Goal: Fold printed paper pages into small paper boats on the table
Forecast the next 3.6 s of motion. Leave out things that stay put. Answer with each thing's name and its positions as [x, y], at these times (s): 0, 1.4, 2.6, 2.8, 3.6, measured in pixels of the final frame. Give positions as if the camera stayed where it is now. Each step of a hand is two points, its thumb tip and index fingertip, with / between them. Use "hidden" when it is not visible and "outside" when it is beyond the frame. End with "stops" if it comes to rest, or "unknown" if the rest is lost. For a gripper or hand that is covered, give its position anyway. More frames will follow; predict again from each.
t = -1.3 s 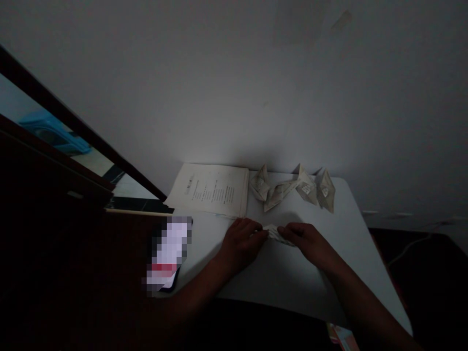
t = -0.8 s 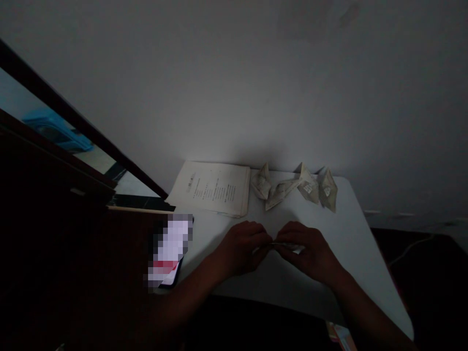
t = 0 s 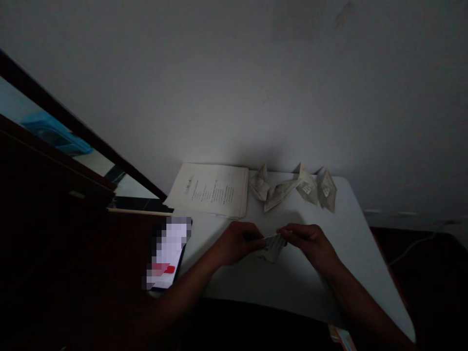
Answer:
partly folded printed paper: [272, 246] [268, 228] [274, 234] [280, 238] [284, 241]
left hand: [265, 244]/[263, 246] [262, 227]/[265, 225] [265, 247]/[276, 225] [267, 252]/[282, 231] [283, 259]/[284, 226]
right hand: [282, 233]/[277, 236] [276, 226]/[273, 217] [279, 236]/[272, 212] [280, 239]/[271, 215] [276, 231]/[264, 225]

